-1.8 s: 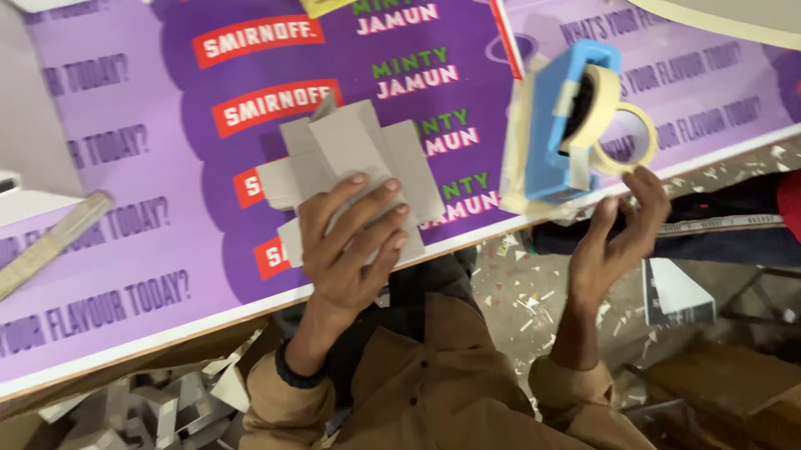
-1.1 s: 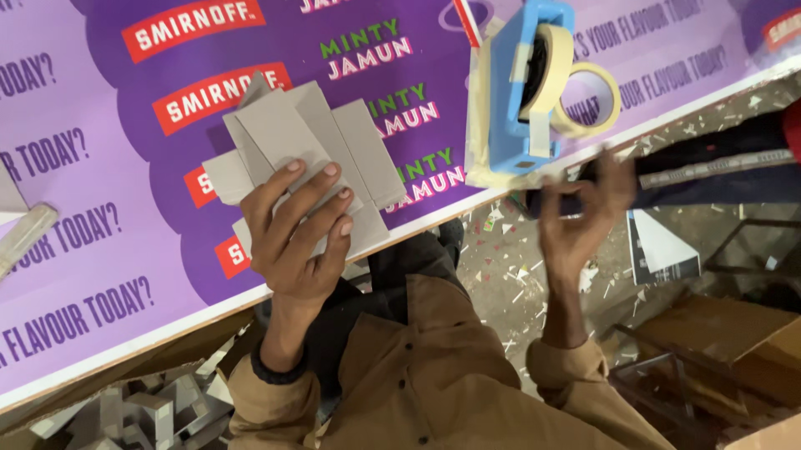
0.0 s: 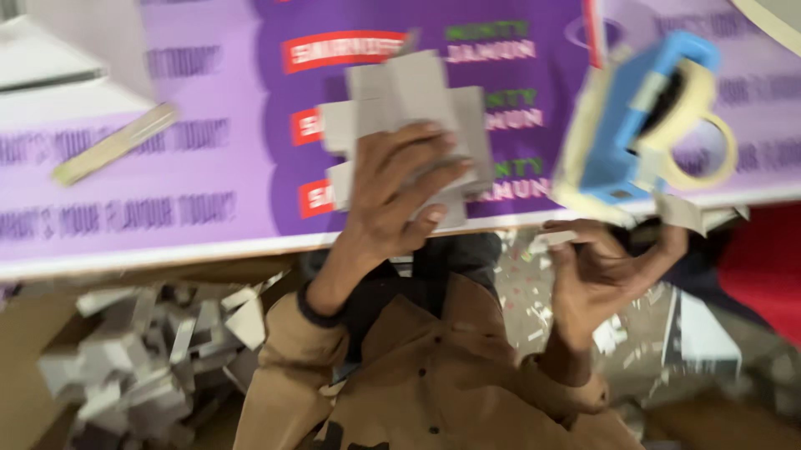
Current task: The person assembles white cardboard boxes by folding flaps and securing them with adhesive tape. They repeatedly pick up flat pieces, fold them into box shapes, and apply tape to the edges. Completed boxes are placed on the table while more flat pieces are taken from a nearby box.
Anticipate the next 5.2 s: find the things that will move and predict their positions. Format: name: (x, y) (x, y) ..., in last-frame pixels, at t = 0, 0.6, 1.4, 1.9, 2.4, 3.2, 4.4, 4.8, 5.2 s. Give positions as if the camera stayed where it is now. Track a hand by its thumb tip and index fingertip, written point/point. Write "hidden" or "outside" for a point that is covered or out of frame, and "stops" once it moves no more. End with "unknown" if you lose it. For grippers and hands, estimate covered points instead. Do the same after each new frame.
white cardboard box: (413, 112) (433, 118) (399, 133) (446, 120) (429, 126) (430, 125) (460, 203) (419, 131) (423, 130)
piece of masking tape: (680, 212) (593, 94) (502, 107) (598, 193) (564, 190) (463, 178) (504, 154) (409, 74) (418, 81)
piece of masking tape: (557, 238) (479, 185) hidden hidden hidden hidden hidden hidden hidden
left hand: (454, 198)/(460, 160) (464, 217)/(467, 153) (412, 185)/(372, 175) (398, 210)/(401, 184) (439, 209)/(434, 191) (446, 228)/(439, 194) (444, 225)/(440, 169) (458, 181)/(400, 111) (455, 203)/(449, 167)
right hand: (552, 231)/(658, 212) (480, 176)/(571, 108) (435, 202)/(499, 115) (461, 187)/(588, 197) (446, 200)/(545, 189) (459, 188)/(510, 138) (502, 212)/(499, 186) (433, 200)/(443, 158) (466, 195)/(456, 168)

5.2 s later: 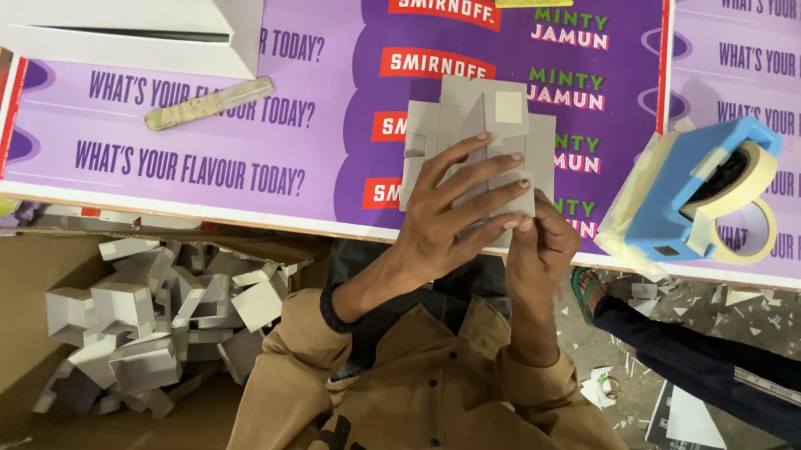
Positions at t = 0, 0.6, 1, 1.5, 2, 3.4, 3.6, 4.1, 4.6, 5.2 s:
white cardboard box: (501, 153) (508, 141) (519, 145) (505, 144) (506, 135) (510, 143) (507, 139) (498, 138) (482, 146) (474, 189)
piece of masking tape: (508, 108) (512, 99) (517, 101) (511, 99) (513, 92) (517, 94) (516, 89) (507, 86) hidden hidden
piece of masking tape: hidden hidden hidden (713, 229) (770, 262) (648, 179) (617, 180) (603, 160) (625, 199) (634, 209)
piece of masking tape: hidden hidden hidden hidden hidden (527, 185) (527, 188) (519, 183) (530, 150) (543, 107)
left hand: (517, 225)/(522, 191) (518, 217)/(520, 189) (517, 213)/(521, 190) (505, 202)/(515, 186) (506, 201)/(516, 185) (500, 228)/(524, 191) (501, 203)/(523, 163) (517, 198)/(517, 158) (445, 198)/(427, 168) (566, 220)/(566, 192)
right hand: (528, 221)/(520, 194) (529, 212)/(543, 199) (603, 244)/(649, 226) (713, 235)/(705, 235) (742, 275)/(758, 266) (527, 201)/(638, 181) (527, 201)/(613, 177) (510, 188)/(586, 146) (494, 201)/(627, 184) (526, 193)/(578, 192)

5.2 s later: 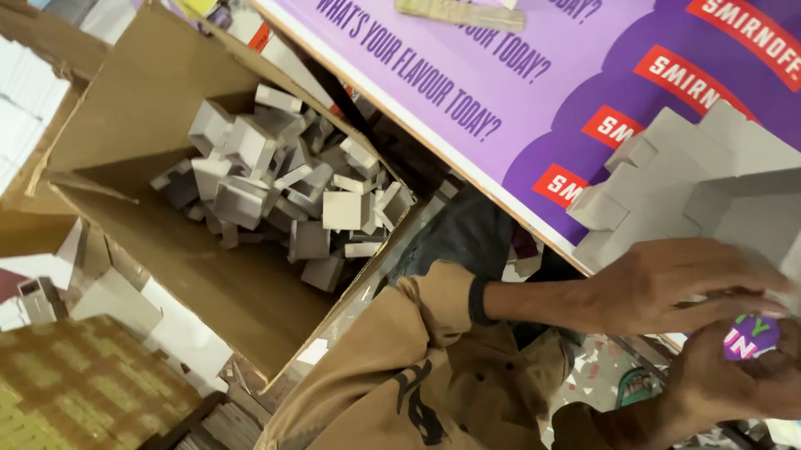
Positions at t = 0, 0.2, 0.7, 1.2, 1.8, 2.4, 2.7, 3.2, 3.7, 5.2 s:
white cardboard box: (763, 231) outside outside outside outside (345, 175) (345, 175) hidden hidden hidden
white cardboard box blank: (682, 188) (682, 188) (682, 188) (682, 188) (682, 188) (670, 200) (713, 205) (659, 319) (690, 246) (617, 321)
piece of masking tape: outside outside (735, 308) hidden hidden hidden hidden hidden hidden hidden
left hand: (748, 311)/(776, 283) (722, 299)/(745, 282) (702, 308)/(734, 267) (729, 309)/(752, 283) (691, 287)/(736, 242) (614, 211)/(635, 166) (617, 222)/(624, 149) (665, 296)/(672, 274) (662, 223)/(651, 165) (611, 271)/(623, 240)
right hand: (705, 261)/(789, 290) (749, 309)/(796, 330) (742, 297)/outside (721, 285)/(784, 257) (716, 268)/(797, 245) (458, 303)/(508, 259) (759, 262)/outside (704, 360)/(682, 303) outside (652, 430)/(663, 346)

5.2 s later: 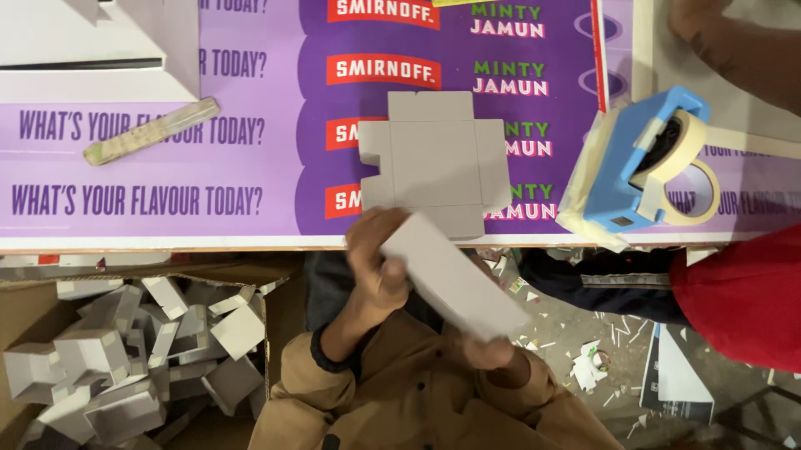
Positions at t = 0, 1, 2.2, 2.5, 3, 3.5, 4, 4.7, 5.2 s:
white cardboard box blank: (453, 278) (462, 139) (466, 133) (472, 132) (469, 132) (476, 128) (465, 139) (469, 135) (467, 141)
piece of masking tape: hidden hidden (656, 200) (670, 207) (729, 183) (751, 234) (648, 278) (596, 143) (531, 189)
piece of masking tape: hidden hidden hidden hidden (653, 199) (660, 216) (524, 260) (501, 188) hidden
left hand: (392, 261)/(408, 217) (473, 204)/(482, 185) (471, 198)/(472, 188) (467, 194)/(470, 184) (471, 191)/(473, 181) (478, 197)/(477, 187) (474, 203)/(478, 191) (474, 236)/(491, 192) (473, 192)/(482, 159)
right hand: (510, 353)/(489, 276) (480, 196)/(504, 185) (675, 205)/(655, 203) (657, 221)/(650, 240) (655, 202)/(727, 181) (656, 237)/(754, 233) (539, 258)/(627, 258) (494, 195)/(591, 149) (483, 196)/(539, 166)

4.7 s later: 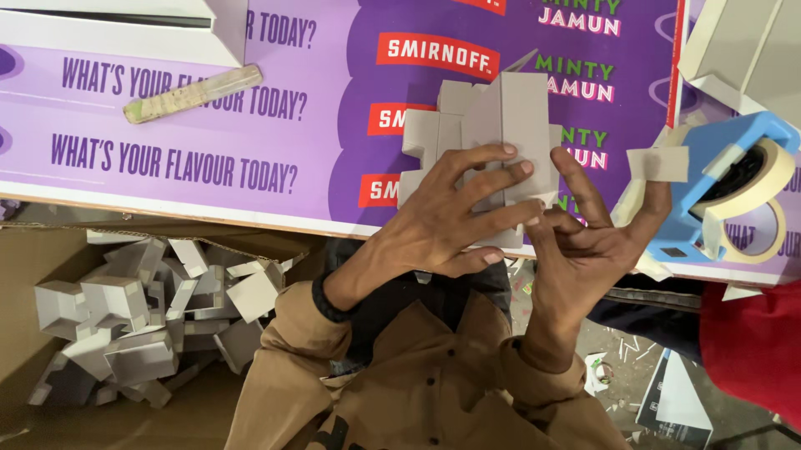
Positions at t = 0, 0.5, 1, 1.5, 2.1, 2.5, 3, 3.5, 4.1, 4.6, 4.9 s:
white cardboard box blank: (516, 140) (511, 145) (456, 121) (503, 105) (518, 123) (522, 122) (519, 117) (541, 136) (512, 251) (506, 133) (499, 135)
piece of masking tape: (658, 164) (572, 203) (542, 152) (641, 126) (579, 190) (520, 191) hidden hidden (584, 222) (534, 73) (513, 76)
left hand: (506, 251)/(531, 205) (511, 203)/(525, 167) (438, 182)/(420, 157) (472, 193)/(472, 181) (500, 184)/(506, 171) (505, 199)/(512, 179) (527, 206)/(532, 161) (530, 233)/(550, 199) (503, 256)/(529, 197) (513, 211)/(519, 144) (512, 202)/(524, 177)
right hand: (532, 206)/(650, 168) (517, 203)/(584, 180) (467, 210)/(552, 154) (509, 167)/(626, 126) (537, 206)/(583, 185) (520, 197)/(605, 156) (524, 183)/(580, 137) (503, 205)/(600, 164) (565, 252)/(623, 187) (539, 190)/(519, 174) (521, 195)/(516, 187)

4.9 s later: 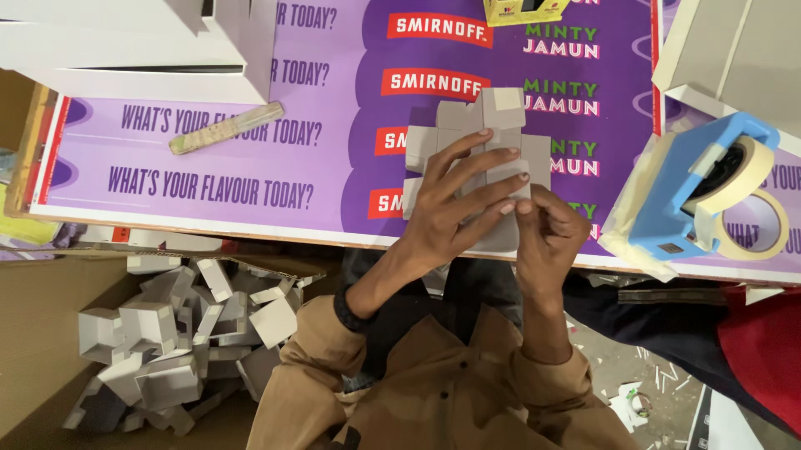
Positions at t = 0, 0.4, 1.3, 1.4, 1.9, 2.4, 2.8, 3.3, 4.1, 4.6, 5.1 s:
white cardboard box blank: (498, 150) (503, 146) (488, 151) (490, 145) (492, 137) (495, 144) (497, 150) (492, 144) (457, 174) (498, 144) (502, 139)
piece of masking tape: (507, 99) (513, 95) (492, 106) (495, 100) (500, 92) (502, 99) (505, 102) (498, 95) hidden hidden hidden
piece of masking tape: hidden hidden (677, 262) (720, 253) (781, 213) (787, 301) (667, 240) (598, 156) (589, 177) (591, 201) (568, 214)
piece of masking tape: hidden hidden hidden hidden (693, 223) (693, 285) (513, 250) (505, 184) (505, 131) (505, 91) (499, 87)
left hand: (512, 208)/(521, 184) (513, 211)/(508, 196) (495, 208)/(489, 196) (495, 210)/(489, 198) (497, 196)/(492, 188) (497, 209)/(496, 198) (488, 215)/(495, 187) (506, 204)/(510, 156) (417, 193)/(400, 177) (487, 216)/(476, 178) (502, 198)/(502, 187)
right hand: (521, 203)/(517, 197) (577, 239)/(596, 210) (666, 266)/(663, 274) (663, 276)/(667, 282) (704, 221)/(783, 220) (688, 290)/(778, 289) (522, 240)/(648, 244) (503, 201)/(585, 170) (499, 222)/(585, 162) (507, 197)/(583, 165) (562, 201)/(565, 192)

